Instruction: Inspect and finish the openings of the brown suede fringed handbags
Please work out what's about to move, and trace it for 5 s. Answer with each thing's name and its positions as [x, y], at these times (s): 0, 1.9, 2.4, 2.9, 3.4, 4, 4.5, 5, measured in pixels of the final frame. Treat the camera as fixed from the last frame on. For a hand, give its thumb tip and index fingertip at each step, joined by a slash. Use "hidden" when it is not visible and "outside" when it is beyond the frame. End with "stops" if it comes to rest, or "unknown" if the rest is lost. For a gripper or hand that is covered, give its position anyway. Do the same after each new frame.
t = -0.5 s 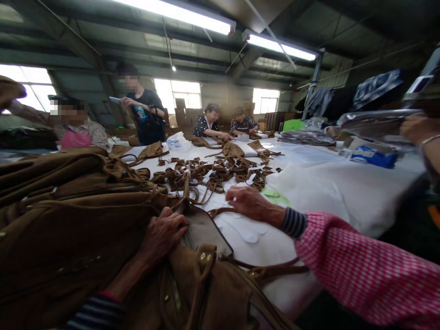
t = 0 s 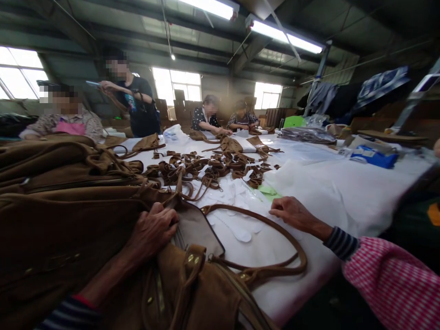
brown suede handbag: [189, 286] [195, 306] [194, 312] [198, 304] [192, 292] [189, 282] [187, 276] [188, 272]
left hand: [174, 224]/[174, 227] [172, 221]/[173, 224] [170, 222]/[173, 226] [171, 224]/[174, 227] [169, 229]/[178, 225] [176, 214]/[174, 214] [174, 227]/[179, 223] [175, 222]/[178, 222]
right hand: [272, 212]/[275, 216] [299, 214]/[305, 217] [191, 233]/[197, 239] [189, 230]/[192, 233] [188, 230]/[188, 233] [177, 230]/[169, 227] [176, 223]/[180, 225] [186, 222]/[186, 222]

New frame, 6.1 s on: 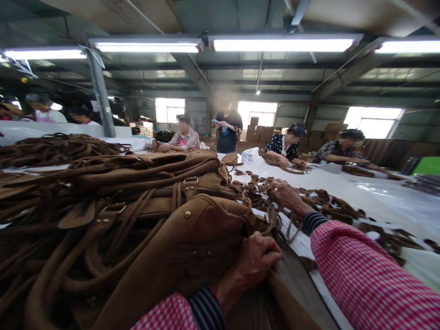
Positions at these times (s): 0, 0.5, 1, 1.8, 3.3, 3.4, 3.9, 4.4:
brown suede handbag: [292, 303] outside outside outside outside outside outside outside
coiled brown strap with white wrap: [274, 194] [355, 245] [341, 274] [344, 299] [337, 293] [339, 292] [338, 293] [340, 299]
right hand: [274, 191]/[272, 193] [338, 212]/[339, 211] [304, 219]/[311, 225] [302, 253]/[303, 255] [291, 239]/[288, 236] [291, 238]/[289, 232] [294, 229]/[288, 222] [286, 231]/[282, 226]

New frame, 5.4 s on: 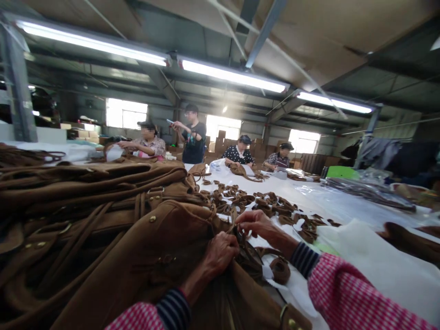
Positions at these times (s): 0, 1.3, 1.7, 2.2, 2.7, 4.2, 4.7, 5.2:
brown suede handbag: [251, 303] [242, 267] [241, 268] [239, 263] [239, 266] [239, 267] [241, 275] [240, 284]
left hand: [235, 251]/[238, 255] [237, 233]/[231, 237] [237, 237]/[233, 235] [236, 235]/[226, 229] [236, 235]/[227, 232] [239, 236]/[231, 244] stops
right hand: [242, 228]/[236, 225] [233, 228]/[232, 232] [233, 229]/[231, 235] [234, 235]/[231, 238] [234, 236]/[233, 237] stops

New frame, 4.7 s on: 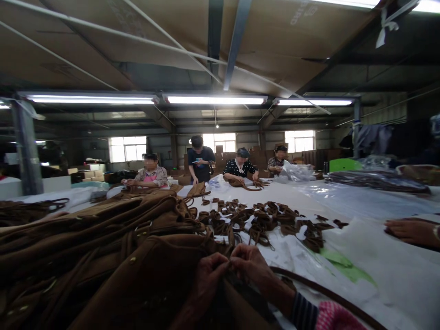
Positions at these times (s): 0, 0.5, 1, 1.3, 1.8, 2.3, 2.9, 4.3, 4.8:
brown suede handbag: [241, 310] [240, 322] [242, 318] [242, 322] [242, 317] [243, 315] outside outside outside
left hand: [232, 263]/[230, 272] [233, 264]/[231, 272] [232, 265]/[232, 273] [231, 268]/[231, 276] [232, 267]/[232, 273] [233, 264]/[231, 273] [234, 269]/[233, 275] [231, 285]/[237, 308] [239, 276]/[246, 295]
right hand: [230, 261]/[233, 262] [230, 260]/[233, 263] [230, 260]/[233, 264] [230, 264]/[232, 267] [233, 258]/[236, 260] [231, 260]/[232, 262] [232, 264]/[236, 269] [273, 287]/[269, 282] [226, 297]/[229, 294]

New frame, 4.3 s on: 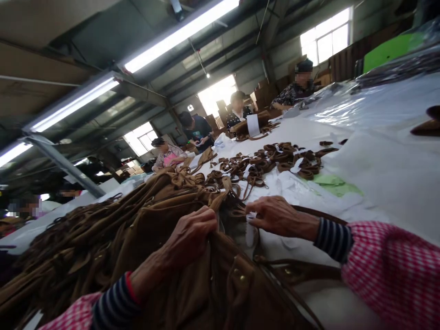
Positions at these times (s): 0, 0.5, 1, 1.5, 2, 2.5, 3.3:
brown suede handbag: [230, 284] [226, 271] [237, 258] [244, 263] [249, 251] [251, 259] [261, 303]
left hand: [206, 228]/[210, 240] [207, 222]/[210, 234] [227, 227]/[229, 209] [228, 194]/[225, 201] [230, 187]/[227, 186] [226, 191]/[226, 187] [265, 254]/[264, 245]
right hand: [250, 219]/[248, 216] [216, 231]/[218, 230] [230, 231]/[231, 230] [247, 224]/[250, 223] [239, 196]/[237, 197] [251, 203]/[248, 205] [295, 250]/[291, 251]

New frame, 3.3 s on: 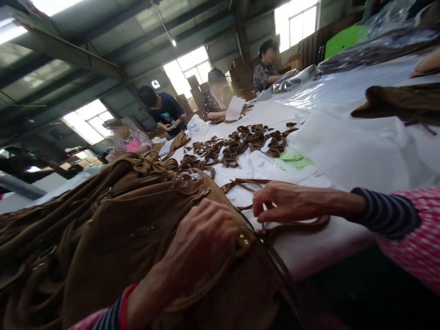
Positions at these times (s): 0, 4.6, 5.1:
brown suede handbag: [230, 270] [203, 205] [204, 206]
right hand: [260, 220]/[258, 222] [236, 206]/[238, 207] unknown

